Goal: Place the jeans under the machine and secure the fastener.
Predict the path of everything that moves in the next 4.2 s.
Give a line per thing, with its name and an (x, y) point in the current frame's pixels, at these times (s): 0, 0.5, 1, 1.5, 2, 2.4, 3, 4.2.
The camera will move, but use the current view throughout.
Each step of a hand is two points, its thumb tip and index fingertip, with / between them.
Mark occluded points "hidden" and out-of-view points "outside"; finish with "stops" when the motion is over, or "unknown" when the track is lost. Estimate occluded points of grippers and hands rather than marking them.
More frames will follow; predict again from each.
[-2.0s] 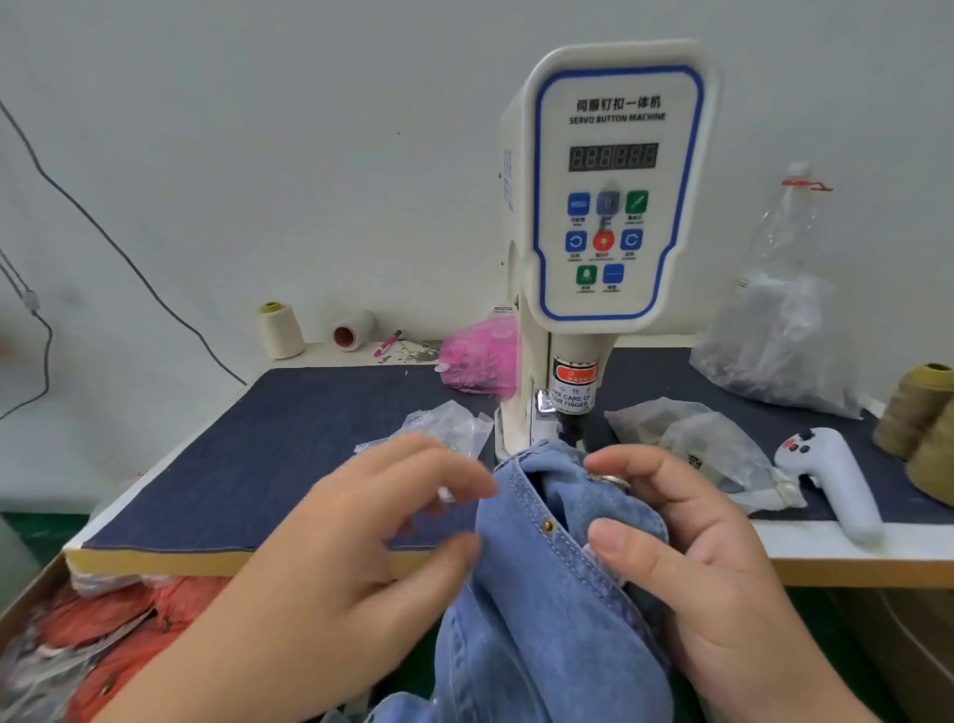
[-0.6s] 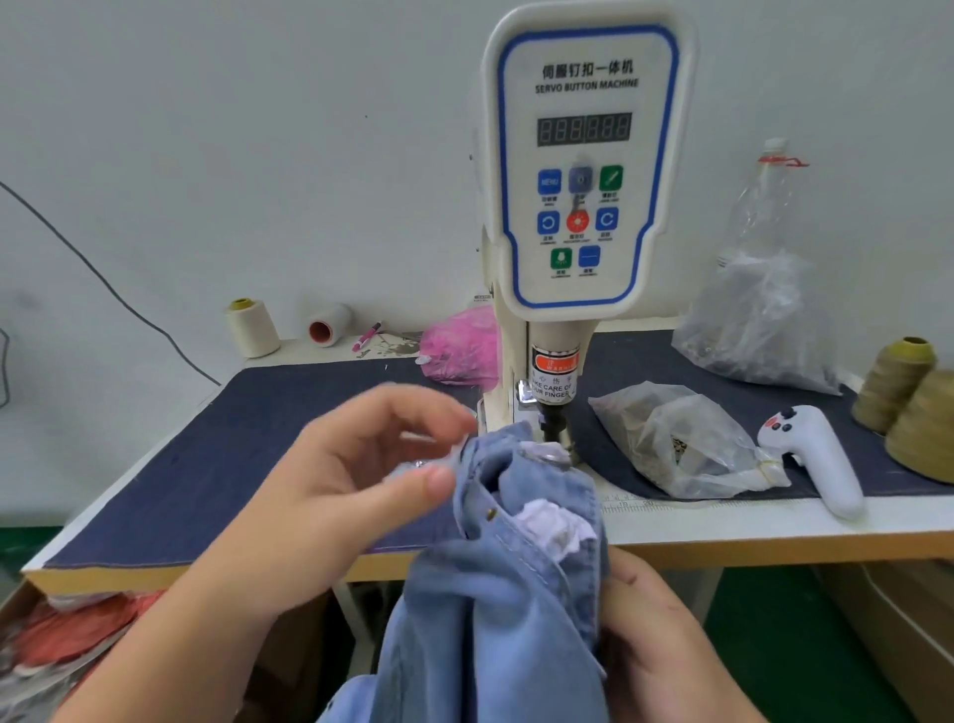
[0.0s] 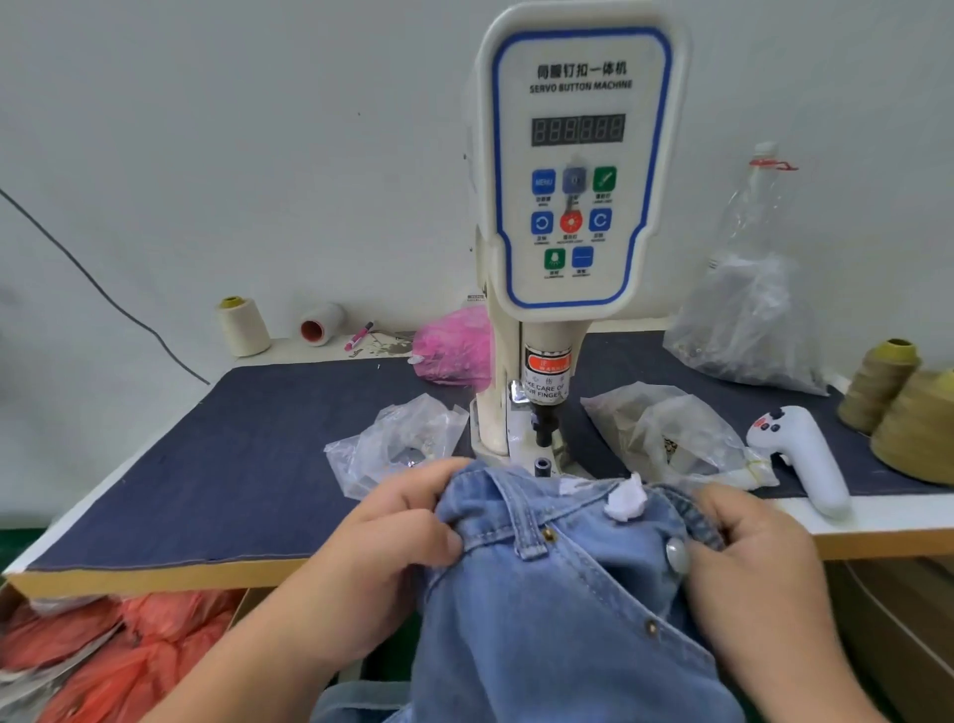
light blue jeans: (559, 611) (555, 615) (462, 595) (464, 605) (472, 626) (534, 637) (532, 620) (544, 557)
left hand: (469, 559)/(537, 510) (518, 671)/(602, 632) (431, 502)/(384, 479) (430, 472)/(469, 458) (442, 530)/(507, 504) (558, 582)/(603, 545) (525, 588)/(572, 562) (530, 451)/(520, 461)
right hand: (641, 525)/(695, 562) (580, 498)/(632, 539) (554, 552)/(518, 564) (549, 626)/(515, 565) (549, 653)/(549, 631) (608, 578)/(629, 555) (609, 713)/(559, 596) (580, 444)/(566, 442)

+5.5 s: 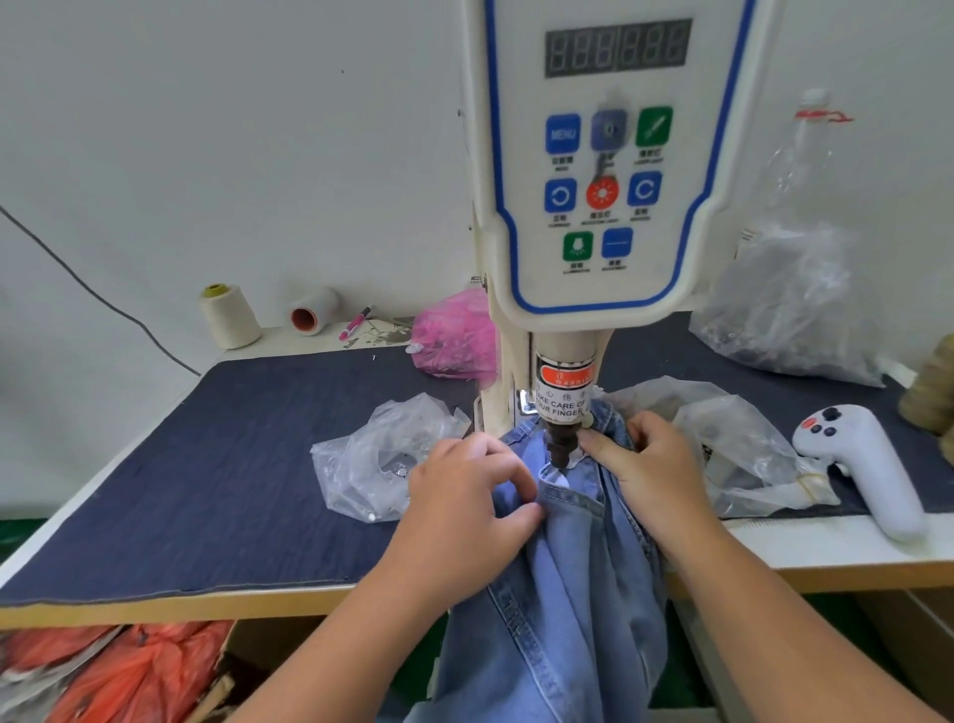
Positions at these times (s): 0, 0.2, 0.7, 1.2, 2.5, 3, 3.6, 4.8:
left hand: (546, 505)/(533, 504) (484, 479)/(480, 485) (478, 457)/(486, 444) (479, 461)/(509, 448) (514, 468)/(506, 478) (509, 463)/(508, 466) (521, 451)/(496, 424) (526, 486)/(531, 466)
right hand: (578, 432)/(612, 451) (580, 427)/(603, 438) (587, 396)/(572, 403) (585, 407)/(599, 419) (571, 452)/(578, 432) (567, 447)/(584, 429) (571, 437)/(584, 421) (567, 442)/(579, 419)

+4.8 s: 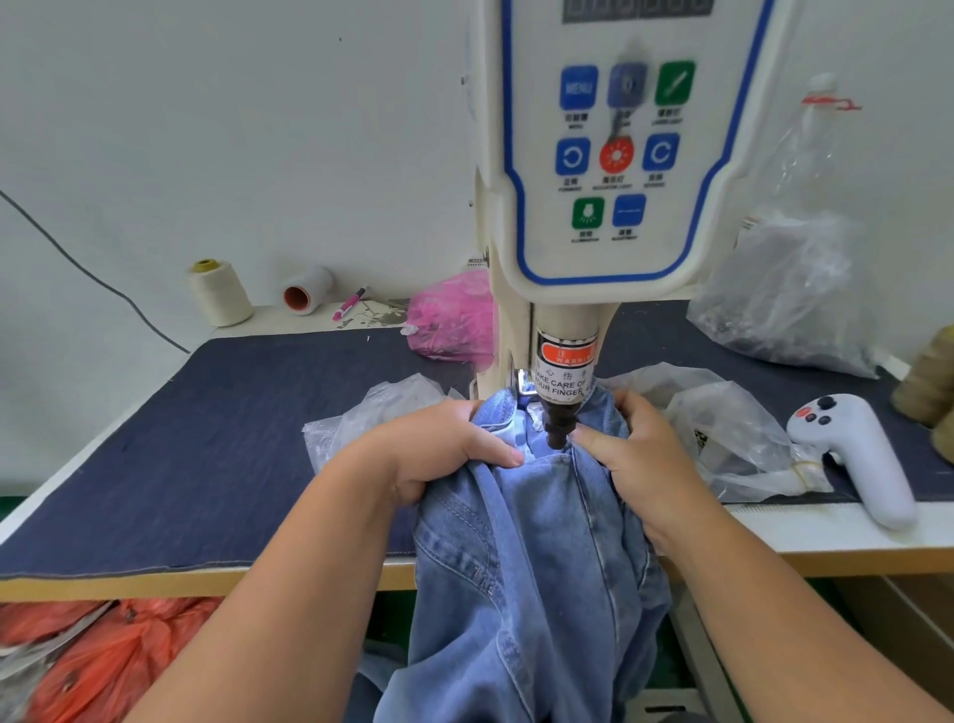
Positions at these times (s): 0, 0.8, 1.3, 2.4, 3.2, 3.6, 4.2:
light blue jeans: (540, 574) (540, 579) (544, 577) (546, 587) (544, 586) (542, 592) (543, 594)
left hand: (522, 467)/(527, 449) (506, 462)/(506, 455) (515, 450)/(506, 447) (529, 434)/(518, 419) (529, 444)/(520, 426) stops
right hand: (564, 425)/(577, 402) (561, 460)/(581, 402) (563, 442)/(579, 393) (553, 415)/(577, 396) (563, 422)/(572, 416) (562, 421)/(572, 414) (567, 430)/(574, 419)

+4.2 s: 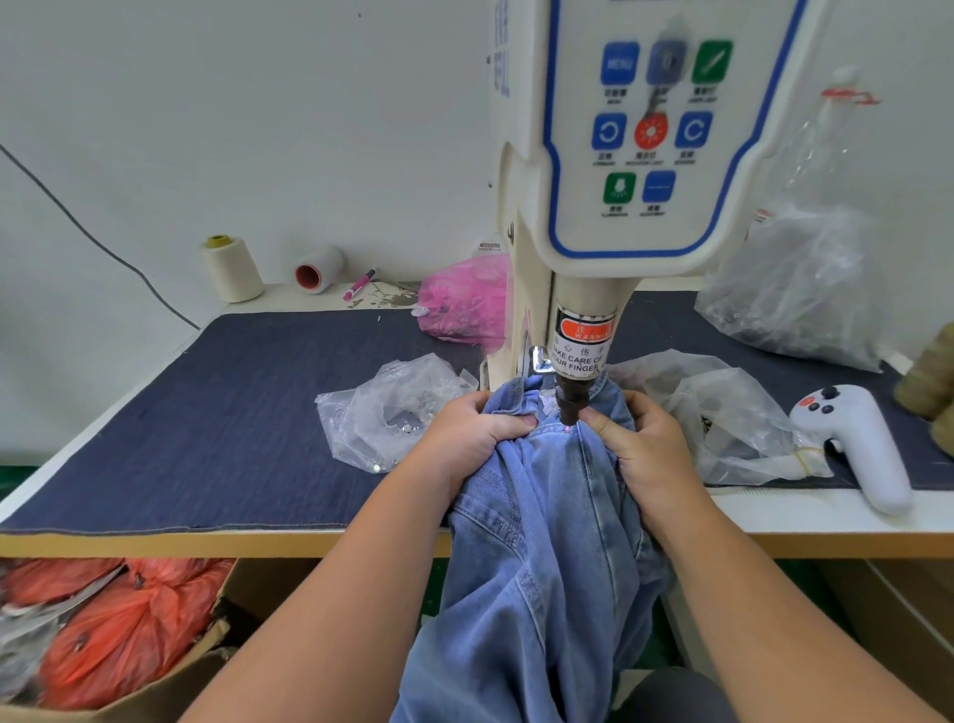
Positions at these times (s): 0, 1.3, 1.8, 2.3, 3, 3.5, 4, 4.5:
light blue jeans: (549, 564) (563, 574) (555, 555) (562, 548) (564, 545) (561, 550) (558, 539) (556, 539)
left hand: (539, 424)/(531, 409) (542, 446)/(553, 434) (531, 437)/(537, 426) (530, 444)/(535, 434) (556, 442)/(555, 434) (532, 481)/(554, 457) (520, 436)/(533, 427) (525, 413)/(533, 395)
right hand: (578, 408)/(584, 399) (601, 520)/(565, 480) (582, 464)/(587, 419) (594, 473)/(588, 440) (603, 467)/(591, 426) (597, 473)/(574, 432) (577, 428)/(566, 389) (579, 414)/(565, 380)

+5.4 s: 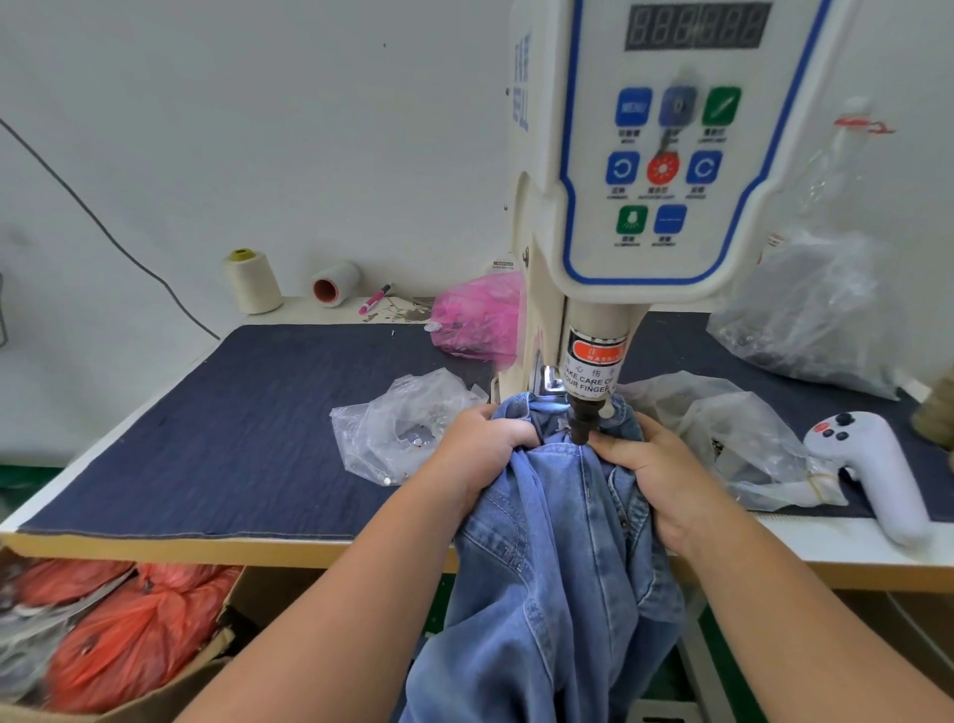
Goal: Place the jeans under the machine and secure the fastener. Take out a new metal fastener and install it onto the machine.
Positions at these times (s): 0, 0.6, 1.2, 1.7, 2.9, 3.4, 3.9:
light blue jeans: (563, 574) (567, 590) (575, 599) (570, 594) (490, 567) (293, 371) (262, 386)
left hand: (535, 453)/(537, 437) (552, 486)/(555, 473) (570, 473)/(549, 488) (574, 442)/(582, 469) (514, 421)/(544, 388) unknown
right hand: (580, 439)/(578, 419) (611, 479)/(598, 451) (608, 537)/(592, 484) (631, 456)/(638, 448) (488, 629)/(524, 458) (260, 414)/(308, 285) (283, 525)/(306, 421)

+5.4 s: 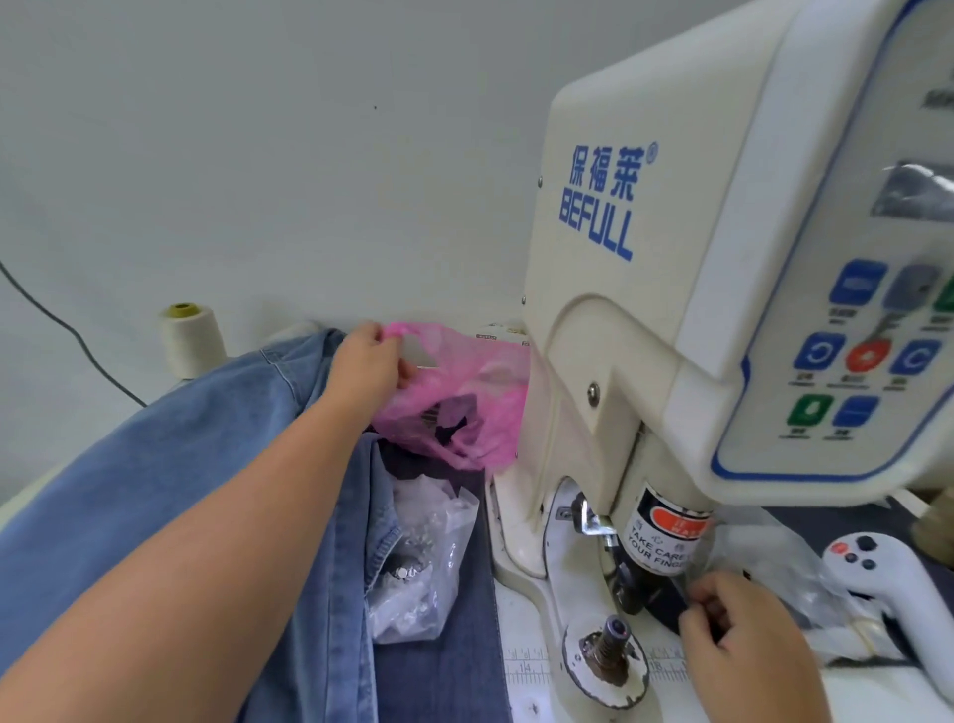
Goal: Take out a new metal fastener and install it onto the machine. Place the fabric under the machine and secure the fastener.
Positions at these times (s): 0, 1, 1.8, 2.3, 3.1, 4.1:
light blue jeans: (194, 462) (194, 462) (194, 462) (194, 462) (205, 640) (278, 650)
camouflage fabric scrap: (452, 417) (451, 420) outside outside outside (677, 705)
left hand: (391, 336)/(401, 346) (414, 379)/(409, 400) (545, 662)/(560, 646) outside outside (502, 603)/(508, 594)
right hand: (690, 634)/(687, 622) (690, 629)/(688, 620) (495, 705)/(495, 661) outside outside (668, 714)/(651, 661)

